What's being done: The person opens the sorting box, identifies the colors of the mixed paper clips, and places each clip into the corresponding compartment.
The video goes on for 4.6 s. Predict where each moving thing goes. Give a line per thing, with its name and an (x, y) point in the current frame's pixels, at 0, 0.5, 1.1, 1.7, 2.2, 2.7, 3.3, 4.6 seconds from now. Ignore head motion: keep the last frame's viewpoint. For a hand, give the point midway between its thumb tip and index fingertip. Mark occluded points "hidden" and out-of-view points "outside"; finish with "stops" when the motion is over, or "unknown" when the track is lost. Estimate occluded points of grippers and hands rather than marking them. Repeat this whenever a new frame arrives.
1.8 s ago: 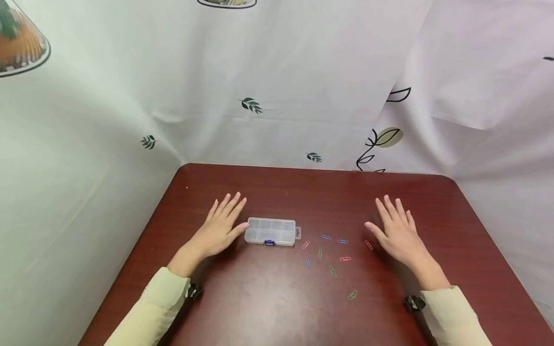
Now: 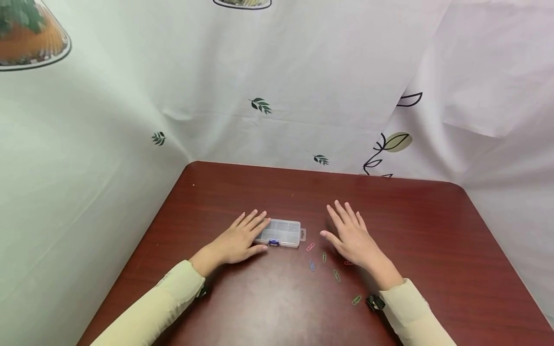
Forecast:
left hand: (264, 235) (264, 233) (264, 231) (265, 227) stops
right hand: (322, 221) (303, 226) (285, 229) (272, 235) (274, 234) (274, 232) (275, 232) (283, 232)

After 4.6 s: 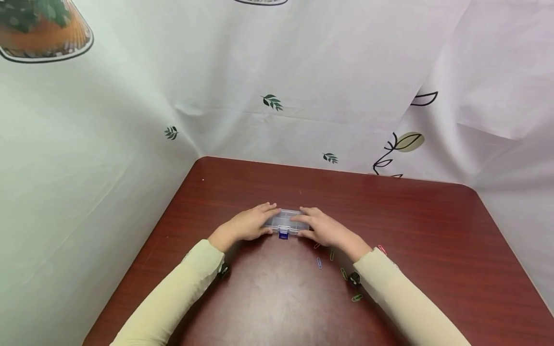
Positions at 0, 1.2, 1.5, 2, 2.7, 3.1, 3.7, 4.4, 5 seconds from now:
left hand: (273, 223) (272, 219) (268, 210) (266, 215) (267, 222) stops
right hand: (292, 229) (294, 218) (295, 214) (298, 201) (297, 196) (302, 190) (336, 190) (357, 212) (373, 235)

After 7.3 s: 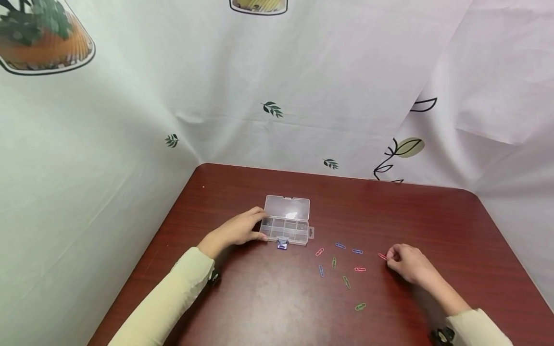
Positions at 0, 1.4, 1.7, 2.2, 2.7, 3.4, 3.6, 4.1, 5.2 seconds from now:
red paper clip: (383, 257) (329, 232) (318, 232) (307, 232) (300, 237) stops
right hand: (389, 264) (334, 235) (322, 235) (308, 234) (306, 232) (316, 243) (318, 245) (318, 251) (321, 251)

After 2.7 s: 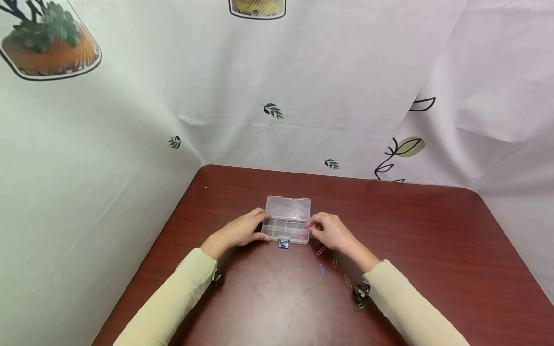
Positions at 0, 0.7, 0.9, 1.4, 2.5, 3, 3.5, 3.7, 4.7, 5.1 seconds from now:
red paper clip: (320, 251) (320, 251) (320, 251) (320, 251) (320, 250) (316, 243) (306, 235) (304, 234) (301, 237) hidden
right hand: (306, 231) (316, 242) (318, 244) (318, 250) (321, 250) (314, 244) (306, 234) (302, 232) (306, 229) (319, 230)

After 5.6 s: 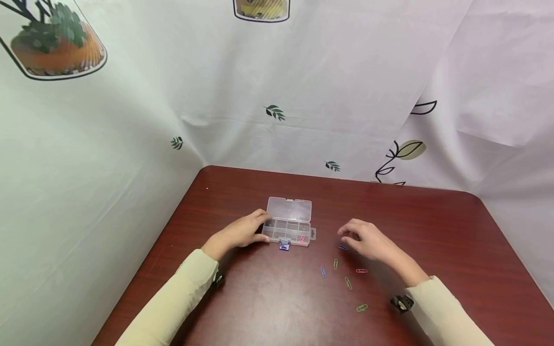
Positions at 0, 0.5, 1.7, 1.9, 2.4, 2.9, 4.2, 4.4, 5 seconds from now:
red paper clip: (362, 271) (362, 271) (362, 271) (362, 271) (361, 274) (356, 262) (323, 239) (317, 236) (305, 234)
right hand: (340, 240) (355, 253) (363, 276) (363, 276) (363, 277) (357, 266) (323, 241) (317, 239) (304, 236)

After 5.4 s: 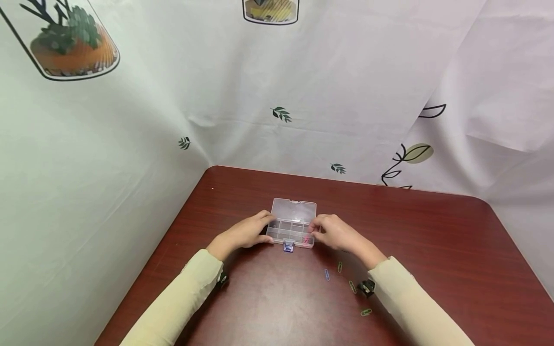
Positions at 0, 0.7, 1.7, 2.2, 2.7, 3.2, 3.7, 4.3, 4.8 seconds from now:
blue paper clip: (364, 256) (364, 256) (364, 256) (363, 257) (362, 258) (360, 255) (350, 244) (330, 238) (316, 236)
right hand: (309, 236) (337, 238) (364, 256) (366, 261) (366, 260) (364, 258) (351, 246) (331, 240) (315, 236)

